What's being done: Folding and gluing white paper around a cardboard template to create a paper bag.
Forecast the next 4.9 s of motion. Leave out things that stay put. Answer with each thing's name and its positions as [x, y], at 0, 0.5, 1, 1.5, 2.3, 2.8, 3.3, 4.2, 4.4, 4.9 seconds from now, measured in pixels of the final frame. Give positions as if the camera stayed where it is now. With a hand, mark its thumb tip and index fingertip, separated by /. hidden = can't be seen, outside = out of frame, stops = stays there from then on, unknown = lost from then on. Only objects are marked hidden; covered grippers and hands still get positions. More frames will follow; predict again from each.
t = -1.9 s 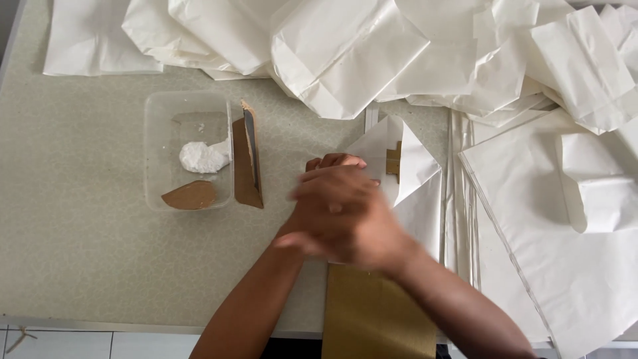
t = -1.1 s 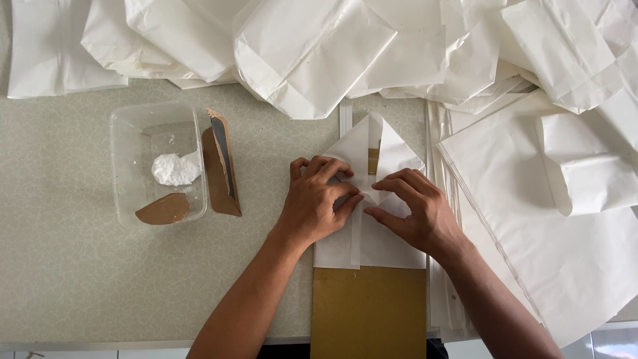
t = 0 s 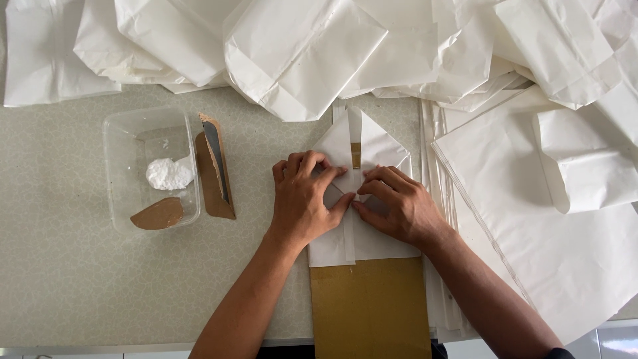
small brown cardboard glue spreader: [158, 214] [158, 214] [158, 214] [158, 214] [158, 214] [158, 214] [139, 216] [139, 166] [158, 151] [376, 156]
white paper bag: [361, 198] [362, 198] [362, 199] [361, 197] [361, 200] [373, 187] [365, 189] [369, 188] [366, 189] [357, 198]
left hand: [351, 196]/[344, 173] [354, 206]/[343, 172] [355, 195]/[346, 194] [357, 196]/[359, 182] [349, 192]/[351, 187] [346, 193]/[343, 173] [349, 196]/[350, 173] [353, 193]/[354, 169] [357, 195]/[354, 171] [338, 192]/[343, 178]
right hand: [356, 204]/[362, 195] [359, 213]/[363, 198] [360, 211]/[362, 194] [346, 211]/[350, 181] [367, 183]/[386, 183] [247, 227]/[242, 206] [162, 222]/[155, 218] [153, 166]/[147, 159] [180, 165]/[178, 149] [374, 171]/[378, 166]

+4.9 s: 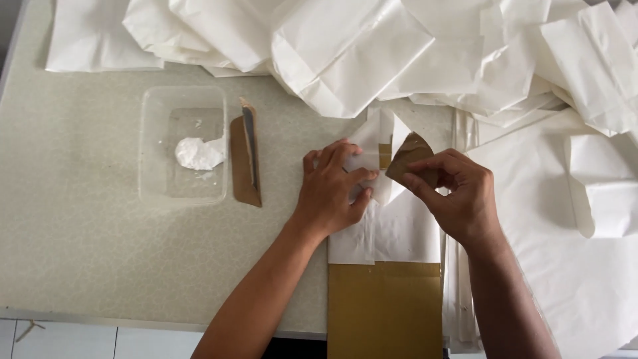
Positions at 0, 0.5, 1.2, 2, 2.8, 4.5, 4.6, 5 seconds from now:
small brown cardboard glue spreader: [411, 160] [400, 173] [398, 176] [391, 194] [392, 170] [200, 170] stops
white paper bag: [384, 199] [387, 203] [385, 205] [380, 215] [386, 205] [409, 163] [386, 197] [385, 203]
left hand: [366, 192]/[372, 179] [369, 190]/[373, 171] [370, 192]/[373, 172] [368, 192]/[372, 172] [367, 193]/[372, 174] [338, 164]/[346, 162] [359, 191]/[369, 176] [356, 198]/[368, 190]
right hand: [408, 174]/[412, 169] [398, 186]/[407, 185] [387, 189]/[411, 194] [385, 211]/[405, 207] [388, 186]/[410, 185] [334, 188]/[332, 167] [409, 155]/[406, 142] [402, 164]/[408, 131]

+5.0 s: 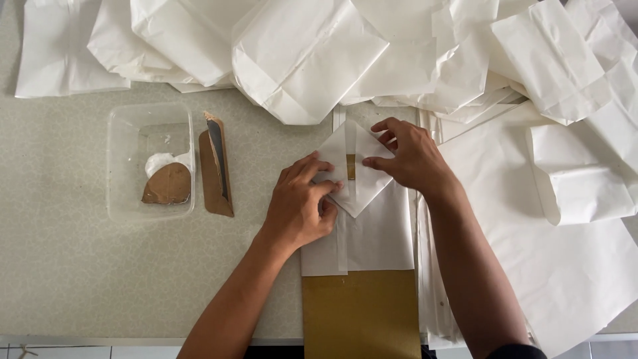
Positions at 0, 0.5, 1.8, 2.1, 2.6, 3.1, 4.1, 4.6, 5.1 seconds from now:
left hand: [326, 202]/[338, 194] [335, 151]/[336, 138] [322, 176]/[333, 169] [321, 196]/[336, 173] [325, 198]/[327, 190] [328, 193]/[332, 189] [337, 178]/[337, 176] [338, 182]/[338, 177] [339, 175]/[335, 176]
right hand: [369, 165]/[373, 134] [368, 169]/[373, 149] [379, 187]/[364, 170] [377, 201]/[360, 168] [377, 194]/[366, 177] [369, 191]/[359, 185] [361, 175]/[360, 175] stops

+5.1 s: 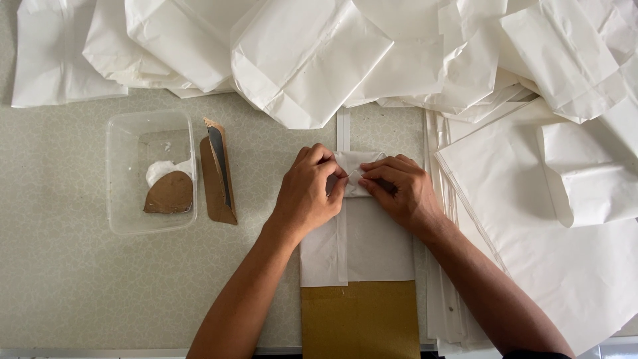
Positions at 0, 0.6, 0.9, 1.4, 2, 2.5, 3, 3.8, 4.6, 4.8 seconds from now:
left hand: [343, 180]/[339, 181] [342, 182]/[344, 171] [340, 182]/[339, 181] [340, 188]/[337, 183] [335, 188]/[340, 179] [333, 190]/[338, 167] [345, 179]/[340, 175] [345, 182]/[340, 157] [350, 190]/[345, 173] [343, 206]/[346, 175]
right hand: [363, 180]/[365, 180] [363, 180]/[361, 172] [362, 180]/[358, 176] [357, 184]/[353, 174] [349, 173]/[353, 168] [355, 153]/[358, 143] [357, 158]/[363, 143] [349, 167]/[349, 155] [351, 171]/[354, 159] [354, 167]/[358, 167]

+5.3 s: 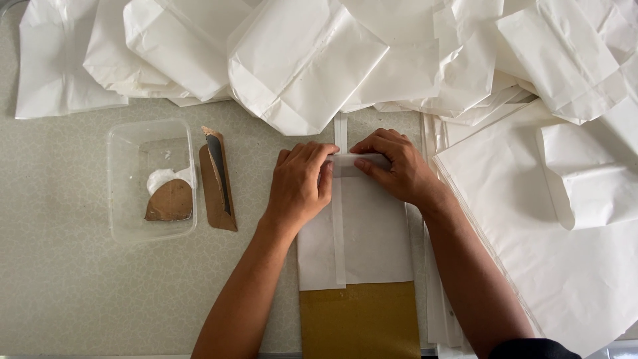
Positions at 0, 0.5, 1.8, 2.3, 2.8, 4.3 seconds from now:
white paper bag: [354, 220] [357, 219] [352, 239] [354, 239] [352, 237] [347, 215]
yellow-brown cardboard template: [358, 319] [363, 318] [354, 332] [356, 334] [354, 334] [352, 319]
left hand: [329, 164]/[337, 153] [341, 172]/[334, 153] [334, 173]/[332, 179] [336, 173]/[337, 180] [329, 169]/[334, 174] [311, 163]/[319, 162]
right hand: [356, 163]/[355, 153] [353, 161]/[353, 151] [347, 169]/[352, 178] [348, 168]/[356, 183] [357, 161]/[362, 183] [373, 141]/[371, 154]

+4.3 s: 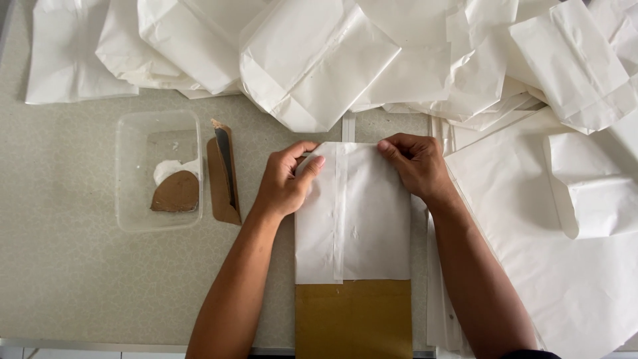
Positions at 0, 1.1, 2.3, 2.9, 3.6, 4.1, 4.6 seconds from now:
white paper bag: [352, 213] [359, 221] [351, 225] [355, 223] [346, 222] [311, 151] [308, 124]
yellow-brown cardboard template: [353, 317] [359, 319] [350, 325] [357, 332] [353, 331] [389, 247] [404, 222]
left hand: [319, 160]/[327, 159] [326, 166]/[332, 171] [334, 164]/[329, 174] [341, 162]/[340, 170] [339, 154]/[335, 166] [241, 88]/[248, 112] [227, 77]/[240, 90]
right hand: [382, 140]/[379, 154] [372, 151]/[373, 166] [350, 161]/[356, 168] [350, 156]/[357, 166] [366, 166]/[373, 173] [361, 184]/[381, 148] [402, 216]/[401, 151]

